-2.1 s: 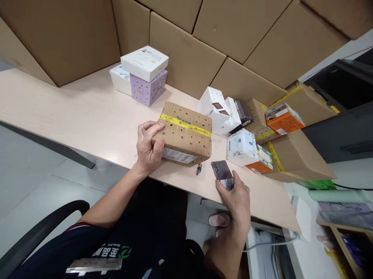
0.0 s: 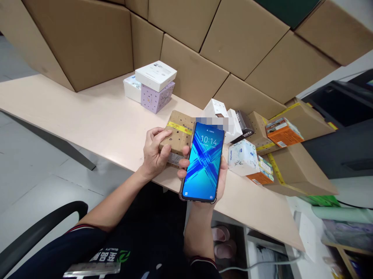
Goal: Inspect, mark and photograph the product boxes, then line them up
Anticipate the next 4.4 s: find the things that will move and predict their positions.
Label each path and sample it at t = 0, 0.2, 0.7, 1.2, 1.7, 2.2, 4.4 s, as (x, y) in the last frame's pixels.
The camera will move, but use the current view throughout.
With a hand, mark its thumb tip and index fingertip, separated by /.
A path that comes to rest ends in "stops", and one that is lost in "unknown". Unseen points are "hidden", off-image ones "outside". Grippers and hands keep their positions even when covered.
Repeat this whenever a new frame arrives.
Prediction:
smartphone in clear case: (203, 161) (203, 161) (234, 187) (221, 182) (229, 192) stops
brown dotted box with yellow tape: (180, 136) (180, 136) (188, 141) (189, 143) (180, 142) (187, 118) (196, 109)
white power bank box: (156, 75) (156, 75) (156, 75) (156, 75) (156, 75) (156, 75) (178, 144)
left hand: (169, 146)/(172, 133) (169, 147)/(172, 133) (169, 146)/(172, 132) (165, 140)/(169, 128) (154, 132)/(156, 121) (159, 112)/(151, 96) (155, 142)/(158, 128)
right hand: (220, 153)/(193, 144) (219, 151)/(191, 144) (237, 181)/(236, 173) (211, 182)/(226, 164) (184, 177)/(195, 137) (181, 130)/(193, 113) (207, 156)/(199, 149)

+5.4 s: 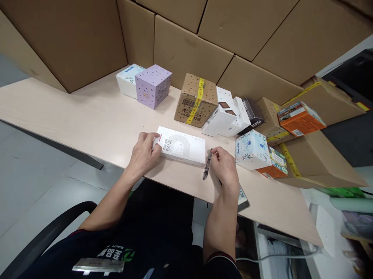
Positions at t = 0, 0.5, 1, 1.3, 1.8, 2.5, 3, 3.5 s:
white power bank box: (181, 146) (180, 146) (176, 149) (175, 150) (174, 150) (173, 148) (169, 149) (169, 149)
black pen: (207, 164) (216, 158) (242, 155) (223, 153) (219, 152) (217, 152) (226, 154) (205, 161)
left hand: (155, 145)/(160, 137) (176, 156)/(180, 153) (191, 165)/(188, 154) (194, 167)/(195, 160) (193, 168)/(196, 159) (193, 168)/(197, 160) (190, 166)/(194, 160) (187, 166)/(194, 160)
right hand: (215, 155)/(209, 155) (217, 152)/(212, 150) (234, 142)/(235, 146) (209, 144)/(209, 144) (203, 144)/(204, 149) (201, 145)/(203, 150) (215, 144)/(214, 143) (205, 157)/(199, 147)

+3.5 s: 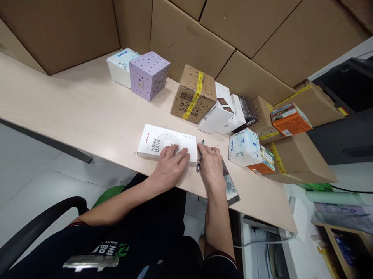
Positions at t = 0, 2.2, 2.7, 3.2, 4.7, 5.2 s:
smartphone in clear case: (229, 184) (187, 166) (187, 166) (192, 166) (218, 177) (218, 177)
white power bank box: (167, 144) (167, 144) (167, 144) (167, 144) (169, 141) (190, 154)
right hand: (200, 153)/(194, 143) (202, 157)/(176, 147) (199, 157)/(172, 146) (205, 157)/(179, 149) (177, 163)/(184, 146) (208, 175)/(210, 164)

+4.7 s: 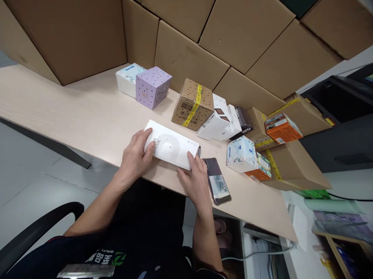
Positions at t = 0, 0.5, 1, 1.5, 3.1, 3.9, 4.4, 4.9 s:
white power bank box: (172, 146) (191, 158) (273, 119) (226, 90) (218, 99) stops
purple dotted tea box: (153, 87) (153, 87) (153, 87) (153, 87) (173, 144) (173, 146) (177, 152) (176, 144)
left hand: (155, 142)/(152, 129) (161, 145)/(161, 131) (164, 146)/(167, 139) (164, 148)/(168, 143) (156, 137)/(152, 118) (151, 129)/(161, 129) (152, 128)/(158, 137) (146, 131)/(155, 117)
right hand: (178, 167)/(185, 152) (208, 179)/(210, 169) (265, 147)/(276, 149) (227, 110)/(235, 103) (186, 166)/(196, 150) (188, 165)/(193, 153) (188, 175)/(204, 155) (189, 164)/(196, 151)

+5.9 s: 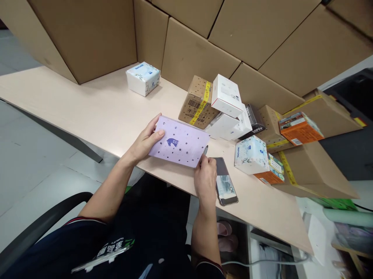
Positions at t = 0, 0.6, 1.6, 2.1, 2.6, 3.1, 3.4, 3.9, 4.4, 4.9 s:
smartphone in clear case: (224, 181) (224, 181) (224, 181) (224, 181) (224, 181) (224, 181) (224, 181) (224, 181) (220, 177) (234, 175)
black pen: (204, 155) (223, 159) (214, 166) (210, 162) (210, 162) (225, 168) (197, 163) (193, 162) stops
purple dotted tea box: (180, 143) (181, 140) (181, 140) (181, 140) (181, 140) (181, 138) (177, 132) stops
left hand: (164, 129)/(164, 114) (167, 134)/(166, 117) (167, 142)/(165, 119) (166, 142)/(164, 119) (166, 142)/(164, 119) (164, 140)/(160, 118) (162, 137)/(153, 114) stops
right hand: (200, 161)/(198, 155) (219, 163)/(222, 156) (201, 149)/(198, 149) (197, 147)/(194, 148) (197, 147)/(194, 148) (217, 153)/(215, 150) (203, 162)/(198, 153) (203, 164)/(204, 153) (212, 177)/(226, 168) (232, 176)/(239, 162)

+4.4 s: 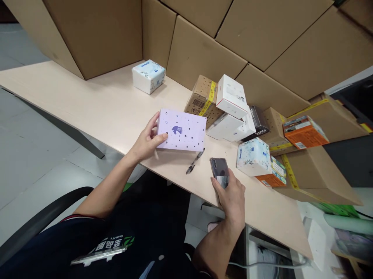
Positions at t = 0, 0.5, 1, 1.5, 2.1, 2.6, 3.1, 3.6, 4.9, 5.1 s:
smartphone in clear case: (221, 177) (237, 176) (194, 166) (183, 160) (178, 159) (198, 162) (227, 177) (225, 175) (234, 181) (234, 181)
purple dotted tea box: (181, 131) (180, 131) (179, 131) (174, 128) (173, 127) (178, 131) (180, 130) (155, 98) (182, 89) (182, 89)
white and blue tissue pack: (149, 76) (149, 76) (149, 76) (149, 76) (149, 76) (149, 76) (149, 76) (149, 76) (145, 83) (141, 98)
left hand: (167, 135)/(160, 111) (166, 134)/(160, 112) (167, 134)/(160, 111) (167, 135)/(160, 112) (167, 134)/(160, 111) (167, 135)/(159, 112) (166, 134)/(158, 112) (155, 112)/(125, 72) (146, 94)/(133, 72) (136, 98)/(127, 83)
right hand: (214, 176)/(227, 168) (234, 176)/(242, 163) (212, 156)/(182, 146) (203, 151)/(172, 142) (201, 149)/(176, 143) (220, 155)/(194, 145) (223, 177)/(232, 169) (219, 176)/(229, 169) (196, 165)/(192, 157) (198, 167)/(188, 156)

